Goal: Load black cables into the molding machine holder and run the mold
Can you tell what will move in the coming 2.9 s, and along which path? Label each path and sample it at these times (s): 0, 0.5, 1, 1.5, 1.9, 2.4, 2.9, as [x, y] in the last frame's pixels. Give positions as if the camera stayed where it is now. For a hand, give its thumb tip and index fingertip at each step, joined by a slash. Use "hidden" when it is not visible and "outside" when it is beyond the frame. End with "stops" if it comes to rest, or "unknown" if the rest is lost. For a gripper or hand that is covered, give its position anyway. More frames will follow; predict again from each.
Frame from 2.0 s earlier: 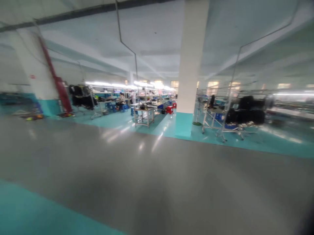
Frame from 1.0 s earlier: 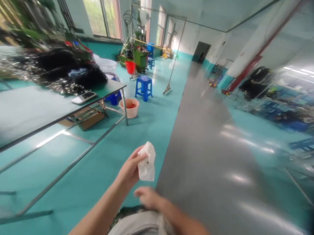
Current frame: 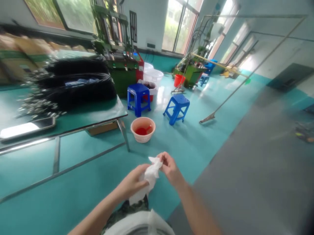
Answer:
white paper tissue: [148, 178] [182, 104] [173, 85] [158, 72] [155, 67] [148, 59] [143, 63]
left hand: [149, 180]/[152, 174] [179, 102]/[177, 106] [171, 82]/[169, 86] [157, 69]/[156, 74] [151, 64]/[150, 68] [148, 57]/[146, 60] [143, 61]/[140, 64]
right hand: [158, 164]/[162, 162] [191, 99]/[192, 96] [178, 79]/[179, 79] [163, 74]/[160, 68] [153, 65]/[151, 64] [145, 57]/[143, 58] [144, 60]/[141, 61]

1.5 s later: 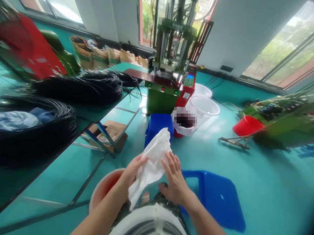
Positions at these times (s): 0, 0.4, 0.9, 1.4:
white paper tissue: [151, 163] [167, 134] [170, 107] [160, 107]
left hand: [150, 157]/[152, 155] [159, 123]/[160, 126] [166, 104]/[165, 105] [159, 105]/[155, 106]
right hand: [166, 174]/[163, 157] [168, 126]/[164, 121] [167, 100]/[163, 100] [164, 104]/[159, 103]

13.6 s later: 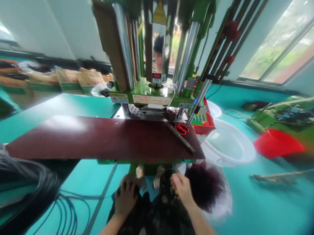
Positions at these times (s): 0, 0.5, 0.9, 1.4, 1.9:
right hand: [176, 173]/[175, 180] [152, 159]/[153, 169] [152, 160]/[152, 170] [153, 165]/[157, 174] [165, 193]/[165, 184]

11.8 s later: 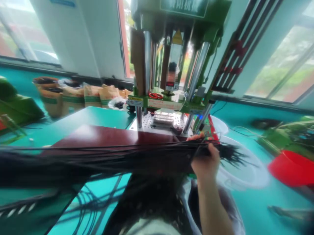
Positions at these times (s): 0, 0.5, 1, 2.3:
bundle of black cables: [128, 160] [137, 155] [154, 157] [157, 154]
flat metal bar: hidden [182, 146] [182, 146] [169, 135]
right hand: [209, 143]/[204, 134] [194, 157]/[195, 156] [196, 169]/[198, 175] [179, 147]/[178, 148]

